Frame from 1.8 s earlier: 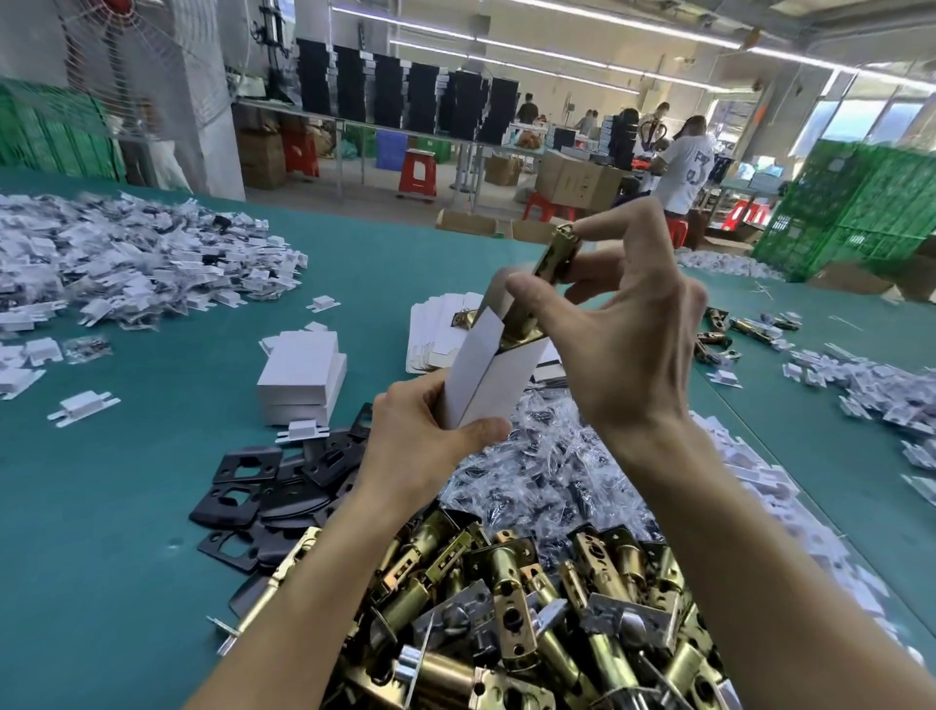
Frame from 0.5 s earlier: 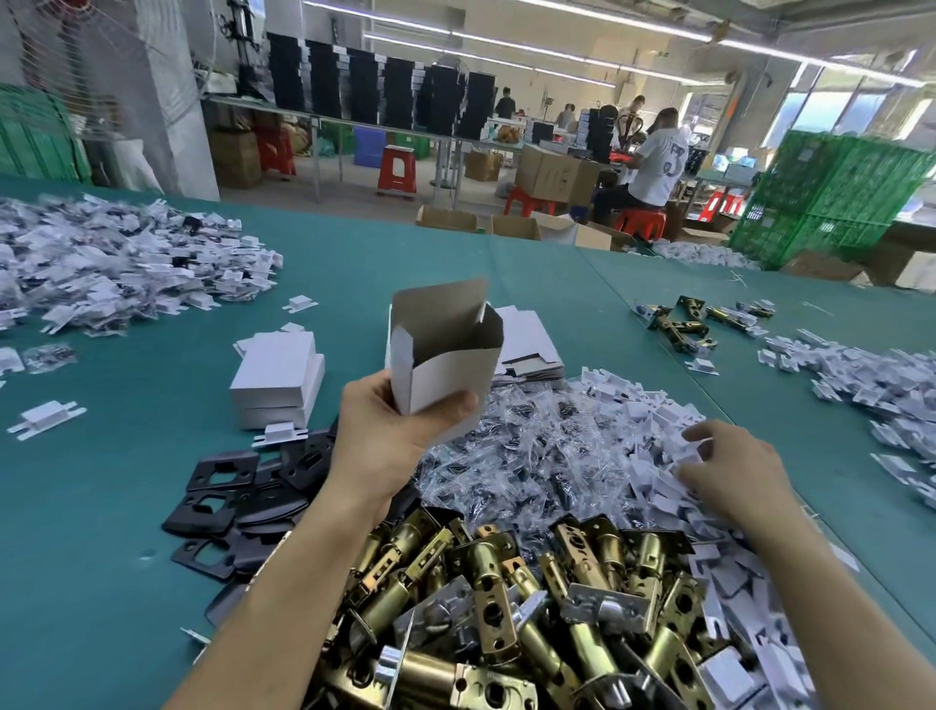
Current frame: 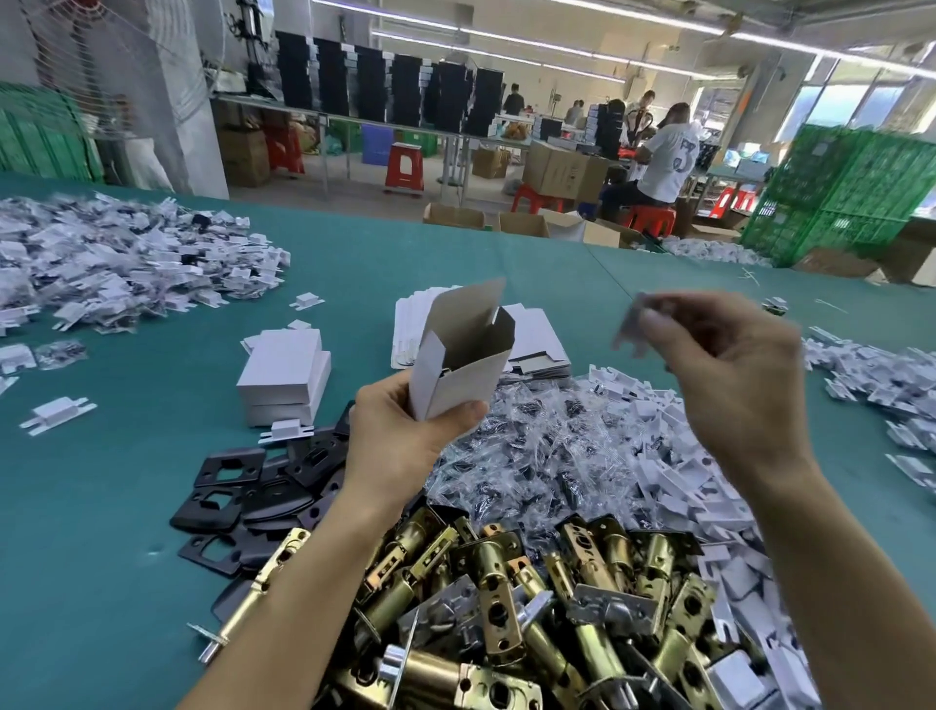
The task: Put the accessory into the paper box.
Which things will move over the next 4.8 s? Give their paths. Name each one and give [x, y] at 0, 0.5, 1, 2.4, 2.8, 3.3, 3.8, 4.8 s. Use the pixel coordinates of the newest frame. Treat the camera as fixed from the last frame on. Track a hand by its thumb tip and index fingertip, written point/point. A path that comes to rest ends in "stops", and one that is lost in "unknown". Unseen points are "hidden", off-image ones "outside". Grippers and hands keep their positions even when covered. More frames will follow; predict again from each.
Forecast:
white paper box: [459, 359] [456, 358] [430, 347] [376, 314] [422, 336] [429, 348] [399, 338] [418, 356]
small white plastic insert: [633, 325] [492, 300] hidden hidden hidden hidden hidden hidden
black strike plate: hidden hidden hidden [466, 383] [432, 286] hidden hidden hidden
left hand: [488, 409]/[471, 378] [483, 395]/[469, 372] [453, 383]/[432, 358] [407, 352]/[379, 324] [448, 383]/[428, 339] [459, 390]/[441, 353] [434, 370]/[407, 348] [441, 403]/[417, 375]
right hand: [646, 311]/[640, 295] [502, 313]/[495, 284] [507, 319]/[485, 302] [474, 371]/[458, 364] [465, 280]/[460, 267] [447, 310]/[421, 318] [521, 461]/[527, 420] [531, 415]/[545, 415]

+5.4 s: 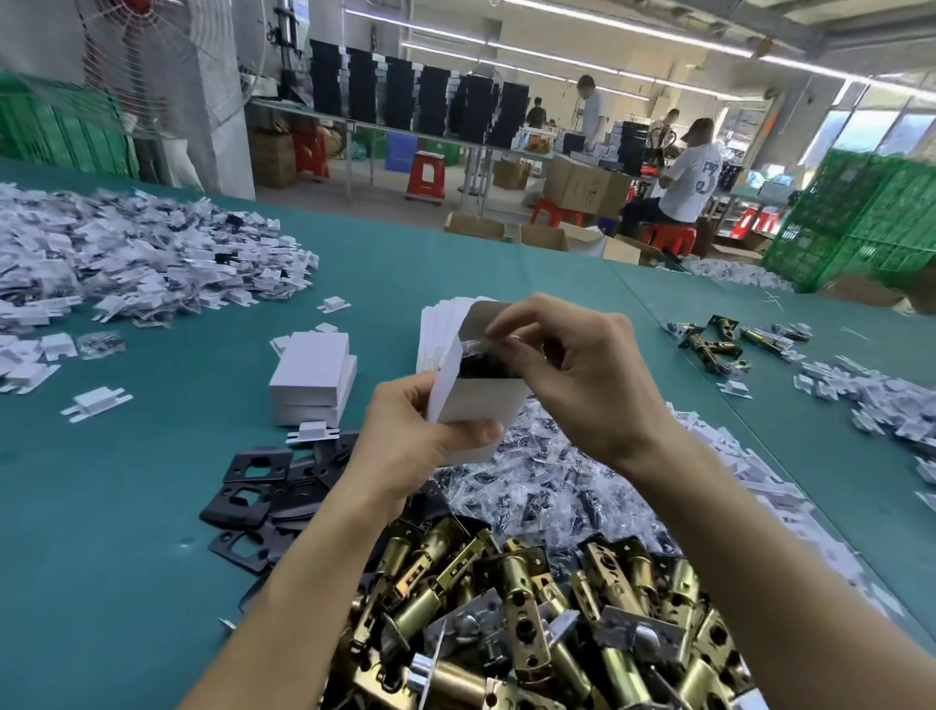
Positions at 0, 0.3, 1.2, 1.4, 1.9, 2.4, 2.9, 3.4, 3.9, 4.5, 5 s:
white paper box: [477, 389] [481, 393] [497, 406] [495, 404] [498, 402] [502, 415] [526, 446] [501, 456] [498, 463] stops
left hand: [506, 426]/[489, 386] [506, 430]/[493, 389] [520, 463]/[502, 403] [510, 449]/[500, 402] [517, 449]/[505, 402] [522, 452]/[517, 408] [512, 442]/[499, 373] [511, 444]/[496, 435] [504, 433]/[488, 403] [480, 408]/[483, 395] [489, 446]/[476, 428]
right hand: [497, 342]/[493, 336] [500, 364]/[492, 371] [540, 385]/[510, 393] [520, 400]/[501, 392] [523, 415]/[498, 375] [545, 437]/[555, 368] [552, 455]/[554, 424] [522, 443]/[520, 422] [518, 399]/[517, 391] [512, 414]/[509, 400] [521, 432]/[504, 414]

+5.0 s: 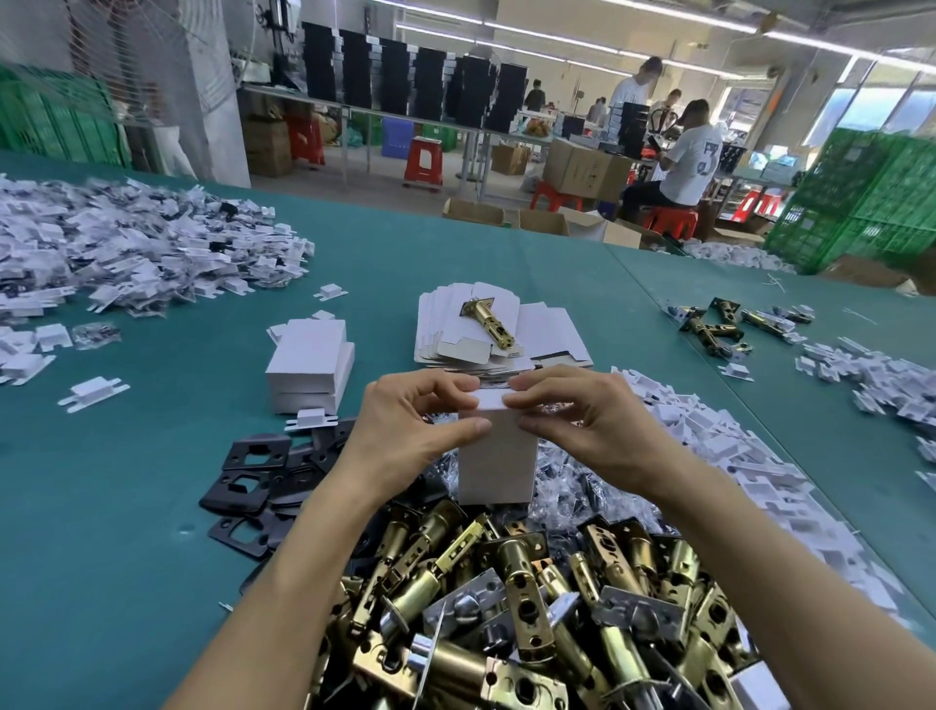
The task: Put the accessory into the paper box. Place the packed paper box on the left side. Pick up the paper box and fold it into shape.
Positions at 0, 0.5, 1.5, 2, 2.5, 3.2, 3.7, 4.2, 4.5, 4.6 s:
white paper box: [496, 451] [501, 405] [297, 324] [308, 328] stops
brass lock cylinder: [490, 322] [490, 322] [490, 322] [488, 321] [485, 315] [542, 301] [480, 313] hidden hidden hidden
white paper box: [474, 324] [474, 324] [474, 324] [474, 324] [461, 321] [479, 296] [463, 280] [496, 305] [504, 300] [495, 306]
left hand: [487, 430]/[474, 412] [482, 387]/[464, 344] [273, 314]/[247, 333] [345, 341]/[292, 321] [464, 357]/[460, 326] [447, 320]/[459, 313] [438, 294]/[437, 307] [479, 355]/[477, 355] [539, 377]/[457, 265] [522, 382]/[446, 261]
right hand: [520, 415]/[502, 397] [531, 378]/[527, 354] [469, 398]/[469, 379] [502, 349]/[494, 322] [502, 334]/[484, 328] [554, 318]/[537, 306] [491, 329]/[474, 323] [515, 306]/[507, 308] [500, 351]/[507, 330] [487, 368]/[493, 346]

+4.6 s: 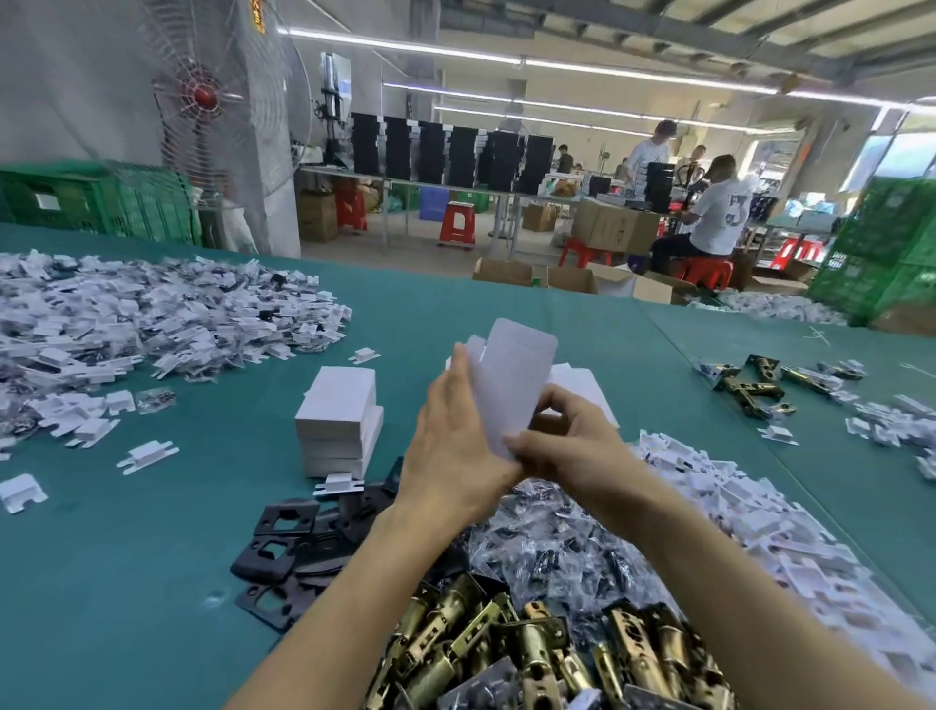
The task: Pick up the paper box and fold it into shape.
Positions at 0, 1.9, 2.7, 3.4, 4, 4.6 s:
white paper box: [507, 386] [473, 533] [530, 508] [526, 509] [533, 516] [530, 433]
left hand: [540, 453]/[465, 337] [452, 373]/[531, 425] [537, 426]/[535, 391] [566, 457]/[520, 433] [566, 463]/[528, 386] [575, 490]/[520, 362]
right hand: [505, 440]/[510, 419] [504, 423]/[488, 437] [570, 384]/[535, 434] [572, 465]/[575, 447] [569, 434]/[578, 389] [540, 438]/[599, 304]

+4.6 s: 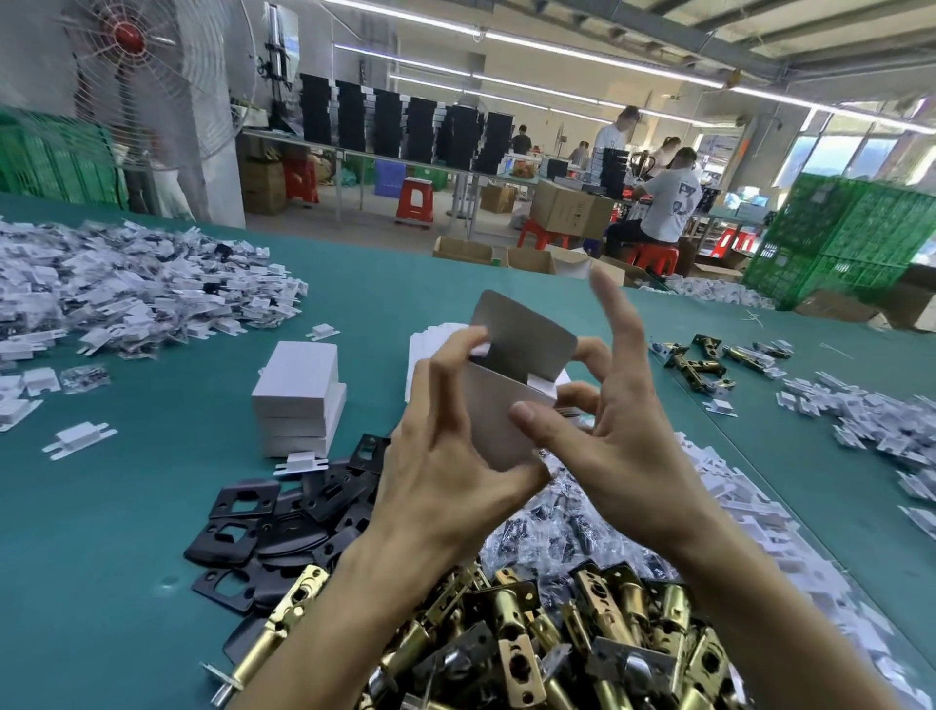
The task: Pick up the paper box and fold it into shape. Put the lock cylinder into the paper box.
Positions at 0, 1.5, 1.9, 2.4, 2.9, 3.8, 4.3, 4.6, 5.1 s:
white paper box: [507, 403] [489, 425] [486, 424] [464, 403] [397, 352] [464, 414] [471, 426] [468, 418] [453, 383]
brass lock cylinder: hidden [407, 602] [407, 602] [407, 602] [405, 595] [590, 317] [497, 340] [500, 350] [506, 366]
left hand: [551, 457]/[498, 332] [527, 464]/[492, 349] [537, 451]/[487, 361] [445, 339]/[532, 384] [443, 375]/[425, 349] [464, 443]/[491, 415] [476, 458]/[500, 425] [486, 453]/[494, 417] [485, 418]/[480, 382]
right hand: [518, 407]/[578, 274] [536, 406]/[516, 372] [507, 414]/[497, 372] [502, 454]/[479, 409] [410, 583]/[381, 563] [649, 275]/[641, 248] [511, 306]/[496, 292] [486, 348]/[473, 353] [667, 526]/[660, 504]

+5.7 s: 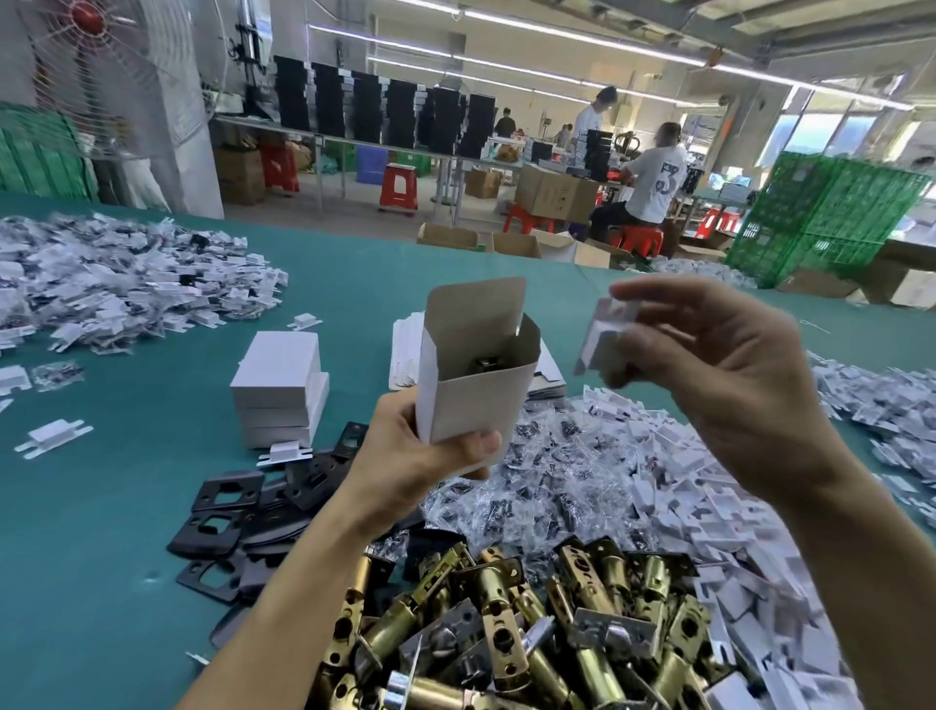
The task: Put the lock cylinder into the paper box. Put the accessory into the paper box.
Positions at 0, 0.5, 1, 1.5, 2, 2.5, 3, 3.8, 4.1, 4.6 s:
white paper box: [477, 381] [457, 382] [468, 367] [473, 382] [480, 395] [470, 381] [465, 368] [374, 323] [386, 325] [438, 353]
small white plastic insert: [605, 335] [495, 353] [507, 340] hidden hidden hidden hidden hidden hidden hidden
black strike plate: hidden hidden hidden hidden hidden hidden hidden hidden [385, 467] [474, 293]
left hand: [497, 443]/[492, 414] [490, 454]/[491, 396] [486, 427]/[479, 396] [492, 435]/[489, 402] [496, 439]/[495, 391] [485, 425]/[489, 385] [488, 420]/[483, 373] [404, 353]/[386, 331] [419, 365]/[404, 343] [452, 405]/[442, 377]
right hand: [627, 345]/[612, 295] [512, 347]/[498, 333] [519, 311]/[506, 320] [525, 354]/[511, 376] [503, 383]/[515, 393] [488, 380]/[509, 373] [476, 388]/[493, 355] [385, 517]/[380, 487] [402, 462]/[396, 468] [499, 288]/[481, 244]

